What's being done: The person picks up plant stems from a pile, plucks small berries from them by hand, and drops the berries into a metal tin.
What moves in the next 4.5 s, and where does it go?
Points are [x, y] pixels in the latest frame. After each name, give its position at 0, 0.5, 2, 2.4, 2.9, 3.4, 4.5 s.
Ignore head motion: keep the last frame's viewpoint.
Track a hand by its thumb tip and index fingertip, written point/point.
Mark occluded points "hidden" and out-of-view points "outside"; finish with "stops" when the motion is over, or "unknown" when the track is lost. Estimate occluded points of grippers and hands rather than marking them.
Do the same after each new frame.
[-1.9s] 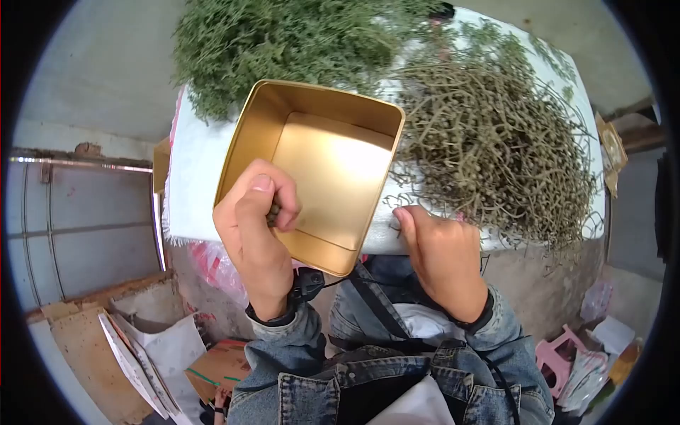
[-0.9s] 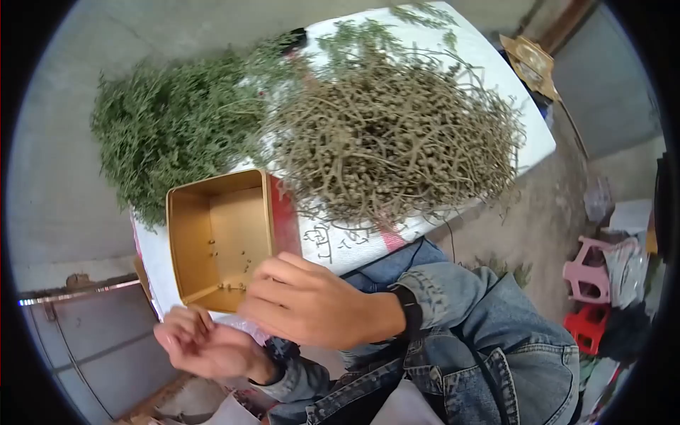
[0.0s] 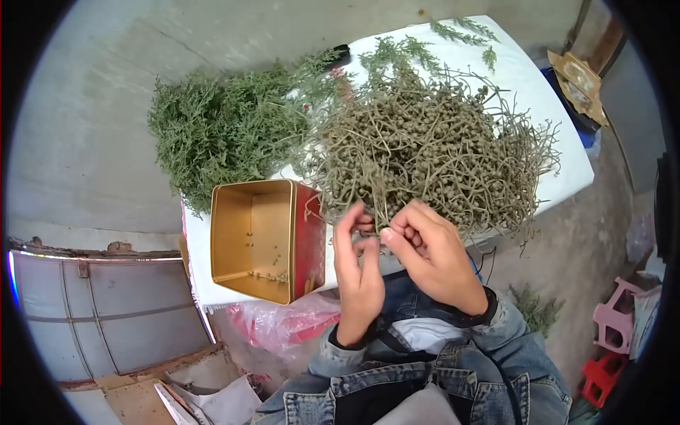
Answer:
thin plant stem with berries: [381, 212] [407, 208] [409, 252] [404, 257] [390, 253] [395, 264] [404, 253]
left hand: [372, 240]/[364, 217] [374, 212]/[366, 182] [409, 242]/[417, 252] [391, 239]/[414, 257] [390, 255]/[412, 277] [405, 273]/[414, 284] [391, 278]/[411, 292]
right hand: [393, 233]/[406, 238] [424, 232]/[434, 251] [422, 278]/[422, 279] [418, 283]/[419, 287] [444, 257]/[439, 272] [399, 259]/[395, 262] [415, 241]/[410, 256]

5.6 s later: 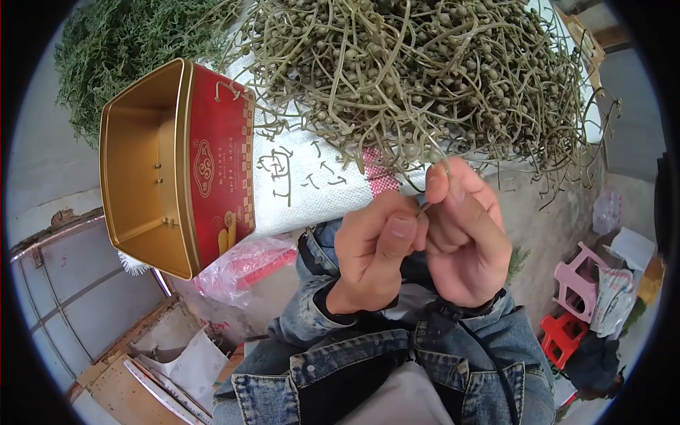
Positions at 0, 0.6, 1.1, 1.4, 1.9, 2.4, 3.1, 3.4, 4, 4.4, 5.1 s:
thin plant stem with berries: [427, 200] [401, 171] [398, 161] [393, 170] [388, 170] [378, 148] [427, 180] [418, 191] hidden hidden hidden
left hand: [399, 221]/[417, 230] [368, 172]/[392, 205] [385, 167]/[391, 201] [390, 184]/[396, 200] [381, 182]/[398, 205] [307, 165]/[333, 213] [409, 139]/[401, 219] [366, 125]/[372, 207] [405, 259]/[369, 272] [377, 275]/[359, 288] [368, 283]/[348, 288]
right hand: [460, 186]/[428, 187] [443, 170]/[425, 199] [405, 163]/[398, 211] [399, 181]/[392, 223] [391, 188]/[394, 225] [477, 167]/[452, 218] [446, 215]/[448, 234] [488, 222]/[461, 240] [398, 274]/[417, 264] [367, 284]/[408, 277] [365, 288]/[387, 280]

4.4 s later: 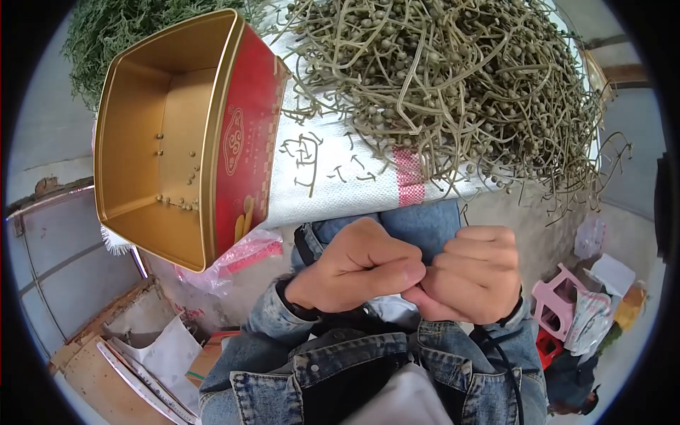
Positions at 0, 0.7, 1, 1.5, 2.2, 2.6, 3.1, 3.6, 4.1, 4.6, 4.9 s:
small cluster of green berries: hidden hidden hidden hidden hidden [331, 185] [342, 206] hidden hidden hidden hidden
left hand: [417, 277]/[389, 289] [404, 284]/[375, 289] [385, 287]/[356, 295] [337, 305]/[315, 314] [281, 145]/[312, 174] [258, 170]/[346, 137] [288, 227]/[375, 142] [347, 214]/[372, 230] [391, 277]/[369, 286] [411, 285]/[410, 285] [401, 246]/[411, 256]
right hand: [402, 285]/[441, 280] [396, 289]/[419, 282] [389, 294]/[410, 287] [408, 363]/[420, 351] [398, 261]/[401, 270] [425, 277]/[441, 264] [358, 214]/[370, 210] [364, 251]/[382, 251] [378, 292]/[396, 271] [398, 291]/[406, 274] [415, 262]/[416, 246]

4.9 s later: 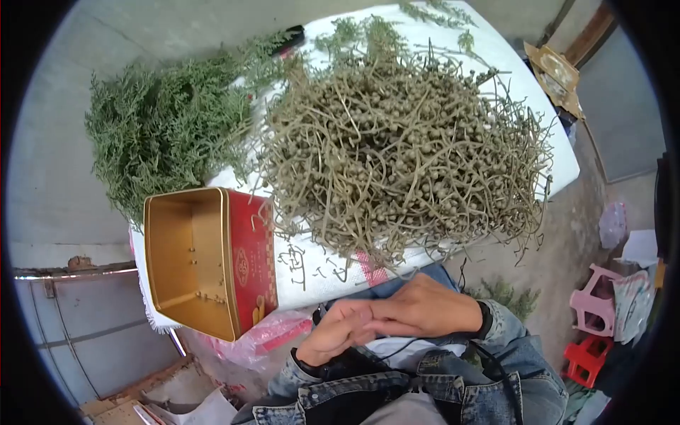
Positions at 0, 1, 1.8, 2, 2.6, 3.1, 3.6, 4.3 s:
left hand: [373, 314]/[386, 321] [362, 319]/[352, 336] [368, 324]/[366, 340] [365, 335]/[360, 349] [337, 299]/[336, 305] [304, 273]/[310, 285] [446, 272]/[450, 267] [451, 277]/[445, 291]
right hand: [376, 326]/[378, 314] [361, 333]/[380, 321] [375, 334]/[389, 322] [376, 344]/[385, 333] [426, 312]/[429, 321] [448, 264]/[442, 283] [454, 294]/[453, 309] [446, 322]/[448, 326]

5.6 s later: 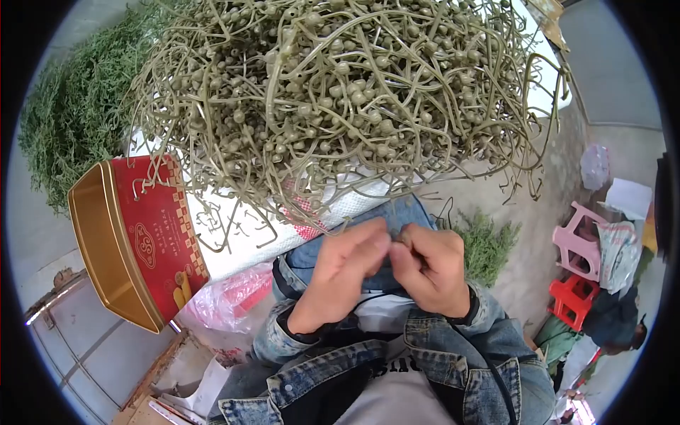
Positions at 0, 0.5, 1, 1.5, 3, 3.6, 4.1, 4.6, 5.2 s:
thin plant stem with berries: [391, 228] [409, 222] [396, 219] [396, 217] [384, 224] [380, 230] [379, 231] [400, 215] [389, 214]
left hand: [380, 231]/[383, 256] [410, 224]/[397, 256] [387, 212]/[393, 254] [396, 216]/[400, 251] [379, 237]/[371, 284] [371, 236]/[363, 282] [383, 238]/[374, 281] [392, 213]/[398, 247] [385, 220]/[393, 260]
right hand: [394, 248]/[407, 257] [410, 255]/[425, 263] [427, 253]/[434, 267] [395, 259]/[427, 257] [393, 251]/[396, 261] [424, 200]/[409, 230] [390, 224]/[394, 241] [397, 241]/[412, 257] [436, 239]/[427, 251]

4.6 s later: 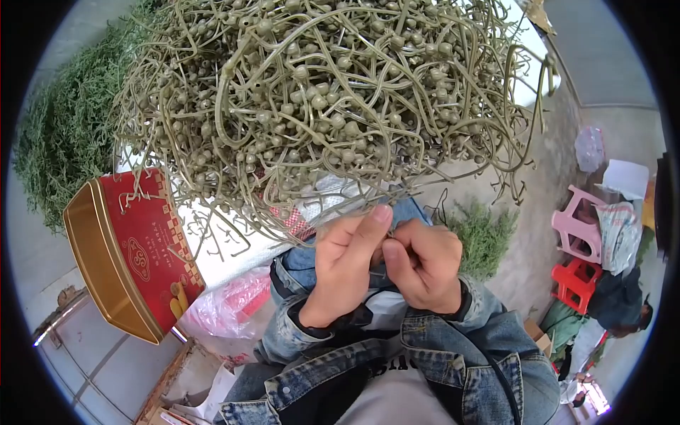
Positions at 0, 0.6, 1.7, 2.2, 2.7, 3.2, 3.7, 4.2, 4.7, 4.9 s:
thin plant stem with berries: [387, 212] [374, 212] [368, 219] [371, 217] [384, 210] [364, 204] [375, 211] [352, 204] [340, 221] hidden
left hand: [378, 211]/[387, 245] [370, 219]/[382, 259] [353, 218]/[347, 272] [361, 228]/[353, 271] [390, 209]/[392, 232] [355, 207]/[365, 233] [369, 213]/[372, 240] [351, 209]/[350, 244] [306, 239]/[332, 256] [332, 243]/[342, 264]
right hand: [386, 238]/[402, 254] [424, 235]/[416, 247] [409, 222]/[400, 247] [373, 226]/[377, 243] [387, 245]/[396, 252] [441, 278]/[424, 281] [368, 239]/[385, 246] [425, 217]/[411, 245] [411, 263]/[428, 266] [421, 286]/[449, 278]

